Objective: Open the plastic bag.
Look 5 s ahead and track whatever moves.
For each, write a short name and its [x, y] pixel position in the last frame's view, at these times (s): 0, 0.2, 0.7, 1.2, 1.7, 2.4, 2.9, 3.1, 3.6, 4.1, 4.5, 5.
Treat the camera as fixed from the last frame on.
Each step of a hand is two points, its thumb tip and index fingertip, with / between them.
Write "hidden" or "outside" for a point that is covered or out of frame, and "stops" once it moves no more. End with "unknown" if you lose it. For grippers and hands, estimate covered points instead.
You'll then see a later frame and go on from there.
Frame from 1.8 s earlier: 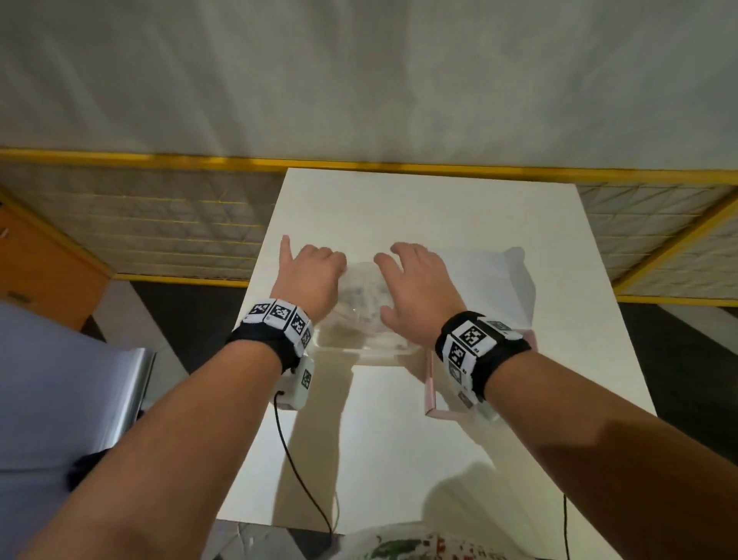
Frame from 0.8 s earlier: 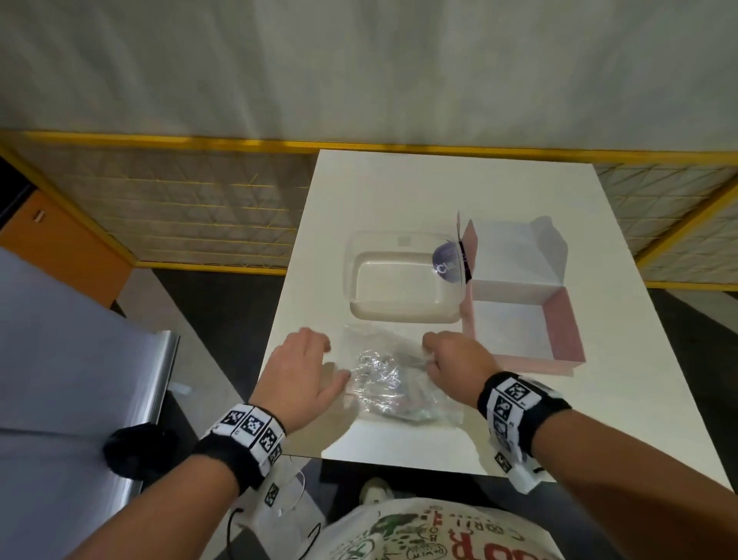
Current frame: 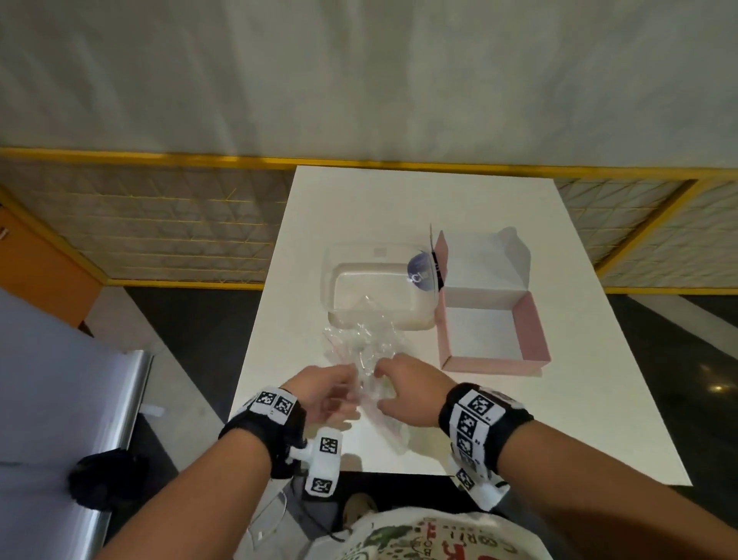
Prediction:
clear plastic zip bag: [371, 360] [386, 368] [386, 380] [387, 381] [395, 361] [393, 352] [387, 346] [386, 350] [384, 358] [391, 371] [395, 373] [396, 388]
left hand: [360, 376]/[356, 395] [353, 351]/[356, 354] [379, 358]/[374, 367] [382, 301]/[379, 330] [390, 278]/[387, 306] [383, 274]/[376, 311] [337, 323]/[323, 346] [326, 346]/[311, 346] [387, 319]/[361, 301] [340, 368]/[348, 356] [320, 346]/[321, 330] [382, 425]/[351, 414]
right hand: [380, 400]/[376, 375] [382, 394]/[393, 376] [371, 380]/[380, 380] [385, 318]/[385, 329] [389, 289]/[389, 301] [386, 288]/[389, 312] [458, 268]/[455, 281] [444, 275]/[435, 280] [401, 278]/[415, 286] [448, 337]/[449, 342] [427, 326]/[421, 337] [436, 356]/[434, 358]

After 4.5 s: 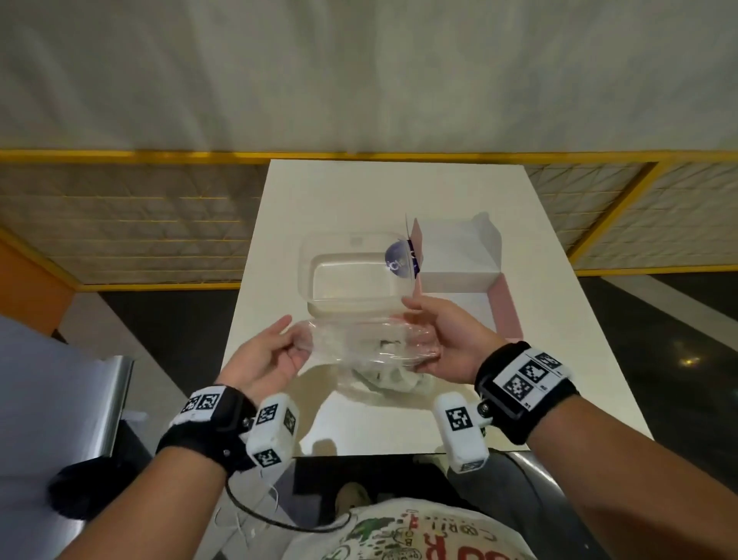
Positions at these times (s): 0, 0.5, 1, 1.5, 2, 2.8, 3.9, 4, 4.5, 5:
clear plastic zip bag: [371, 354] [373, 369] [366, 364] [350, 354] [372, 347] [355, 354] [355, 355] [355, 351] [359, 364] [367, 350]
left hand: [297, 334]/[298, 319] [360, 406]/[330, 397] [315, 340]/[318, 327] [325, 349]/[307, 344] [317, 337]/[328, 333] [322, 340]/[323, 348] [331, 355]/[312, 341] [321, 351]/[309, 353] [315, 341]/[324, 333] [323, 356]/[338, 350]
right hand: [400, 307]/[395, 318] [411, 337]/[409, 338] [392, 360]/[402, 358] [393, 316]/[386, 314] [405, 332]/[415, 320] [394, 315]/[392, 317] [404, 329]/[395, 329] [402, 326]/[393, 320] [394, 351]/[400, 361] [412, 331]/[397, 325]

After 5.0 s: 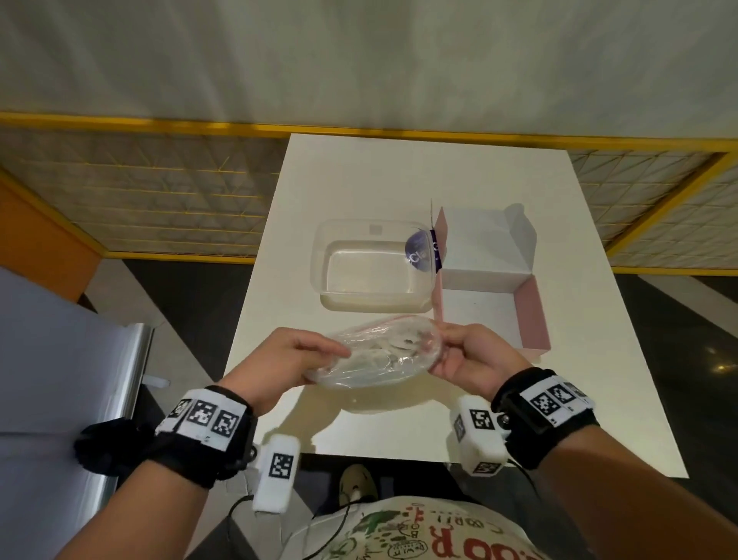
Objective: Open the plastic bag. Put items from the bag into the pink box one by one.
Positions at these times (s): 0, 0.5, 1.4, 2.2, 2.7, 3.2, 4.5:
clear plastic zip bag: [378, 354] [382, 354] [363, 372] [396, 368] [404, 367] [405, 362] [405, 359]
small white sachet: hidden hidden hidden [388, 339] [466, 275] hidden [451, 277]
left hand: [331, 358]/[347, 355] [335, 375]/[352, 315] [355, 411]/[357, 341] [377, 394]/[367, 326] [378, 395]/[360, 329] [383, 392]/[362, 327] [377, 379]/[373, 327]
right hand: [428, 337]/[413, 327] [415, 355]/[420, 333] [355, 396]/[359, 388] [402, 335]/[400, 344] [480, 263]/[479, 271] [450, 281]/[439, 286] [470, 301]/[466, 301]

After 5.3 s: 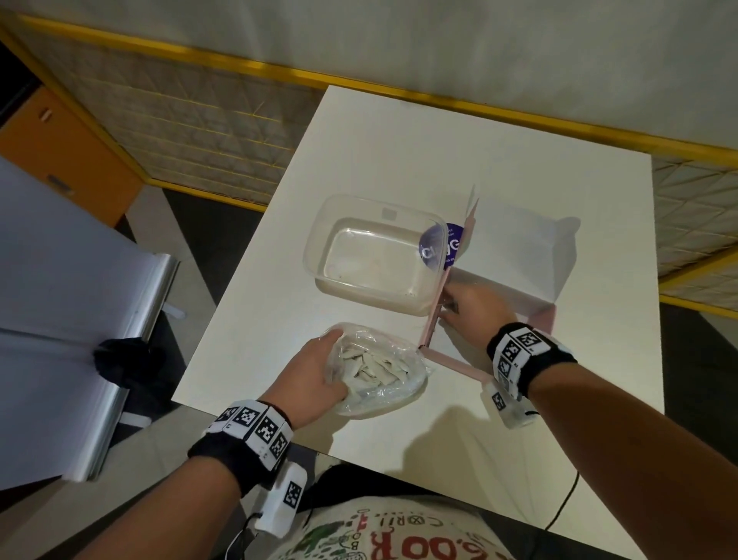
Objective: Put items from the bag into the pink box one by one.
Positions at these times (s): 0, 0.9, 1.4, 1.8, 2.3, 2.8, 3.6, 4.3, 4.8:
clear plastic zip bag: [377, 371] [360, 364] [363, 366] [373, 369] [374, 369] [375, 368] [376, 375] [372, 379] [365, 380]
small white sachet: hidden hidden hidden [400, 327] [459, 311] [448, 306] hidden hidden [453, 325]
right hand: [443, 314]/[442, 307] [369, 371]/[391, 367] [390, 353]/[385, 353] [414, 330]/[411, 321] [475, 316]/[472, 312] [455, 303]/[455, 301] [437, 328]/[460, 345] [432, 328]/[455, 347] [473, 318]/[481, 327]

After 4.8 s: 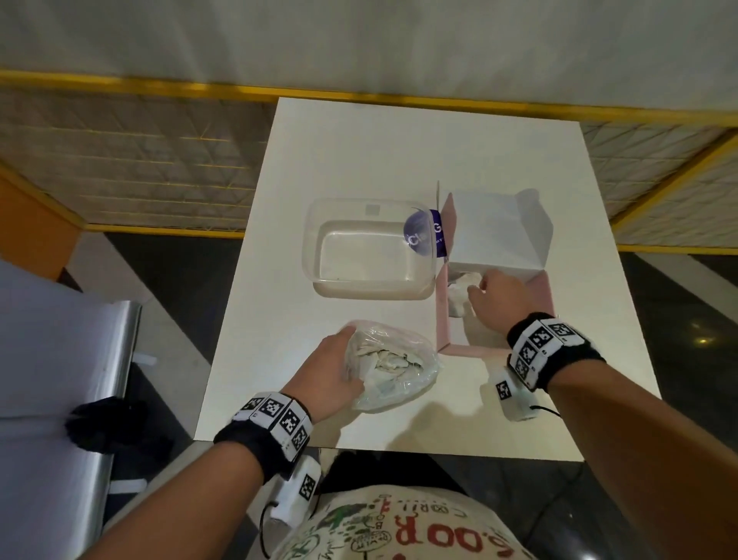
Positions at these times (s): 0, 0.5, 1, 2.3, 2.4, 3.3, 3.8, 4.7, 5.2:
clear plastic zip bag: [391, 367] [370, 363] [380, 374] [395, 359] [395, 359] [394, 357] [372, 357] [387, 358] [391, 358]
small white sachet: hidden hidden [377, 352] [463, 303] [463, 301] [467, 306] stops
small white sachet: hidden hidden hidden hidden hidden hidden hidden [487, 258] [468, 330]
left hand: [360, 384]/[353, 327] [365, 399]/[360, 334] [368, 400]/[354, 327] [372, 382]/[355, 316] [374, 381]/[355, 316] [373, 382]/[354, 315] [369, 385]/[350, 312] [366, 385]/[346, 314] [372, 384]/[349, 313]
right hand: [476, 287]/[483, 295] [376, 382]/[365, 367] [378, 348]/[372, 346] [467, 299]/[464, 301] [467, 292]/[463, 285] [458, 287]/[462, 297] [371, 353]/[363, 351] [495, 255]/[492, 252] [484, 326]/[474, 330]

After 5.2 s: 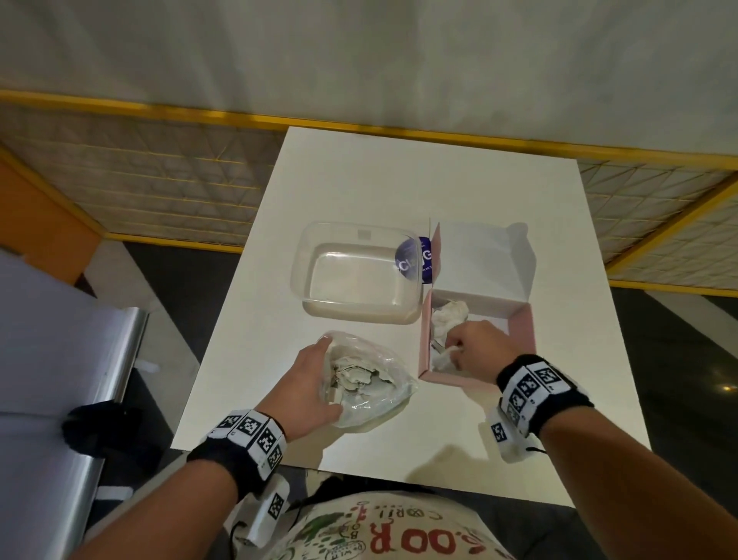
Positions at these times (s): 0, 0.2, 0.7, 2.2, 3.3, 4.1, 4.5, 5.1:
clear plastic zip bag: [367, 381] [368, 379] [348, 380] [364, 381] [340, 379] [354, 375] [361, 373] [364, 373]
small white sachet: hidden hidden hidden hidden hidden [358, 359] [397, 294] [478, 321]
right hand: [463, 355]/[453, 358] [434, 340]/[428, 324] [357, 373]/[362, 368] [453, 368]/[448, 362] [341, 362]/[348, 371] [370, 356]/[362, 347] [407, 299]/[405, 282] [491, 328]/[487, 321]

